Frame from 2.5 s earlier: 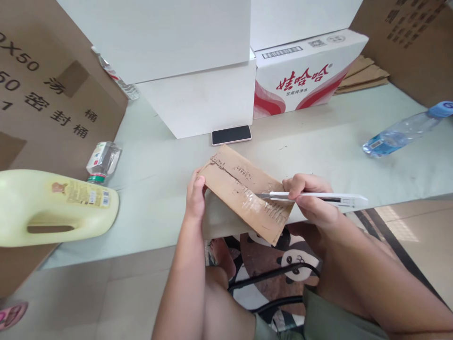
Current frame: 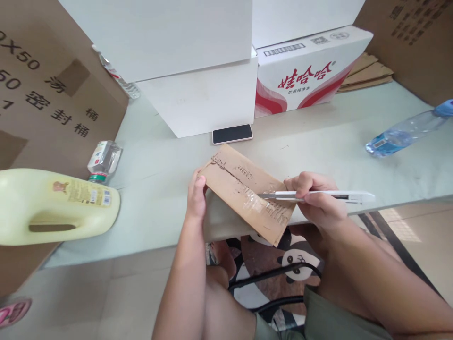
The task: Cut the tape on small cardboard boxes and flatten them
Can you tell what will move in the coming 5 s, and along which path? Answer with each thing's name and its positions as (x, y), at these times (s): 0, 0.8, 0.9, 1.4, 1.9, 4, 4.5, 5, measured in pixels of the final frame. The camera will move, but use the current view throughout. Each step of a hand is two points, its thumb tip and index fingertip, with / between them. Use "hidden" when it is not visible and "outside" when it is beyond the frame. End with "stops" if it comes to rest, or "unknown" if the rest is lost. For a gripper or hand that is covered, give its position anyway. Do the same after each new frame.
small brown cardboard box: (247, 193) (250, 197) (250, 197) (252, 198) (253, 195) (233, 183) (240, 172) (239, 166)
white utility knife: (321, 196) (330, 206) (331, 210) (335, 212) (348, 215) (277, 164) stops
right hand: (301, 197)/(304, 202) (302, 205)/(306, 212) (299, 207)/(303, 216) (299, 212)/(306, 223) (311, 208)/(316, 220) (267, 209)/(260, 169) (261, 199)/(266, 168) (263, 190)/(263, 173)

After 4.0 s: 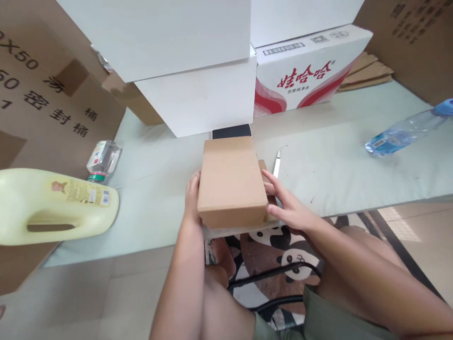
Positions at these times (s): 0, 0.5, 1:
small brown cardboard box: (232, 182) (239, 172) (238, 165)
right hand: (265, 209)/(259, 169) (259, 199)/(265, 168) (262, 190)/(262, 173)

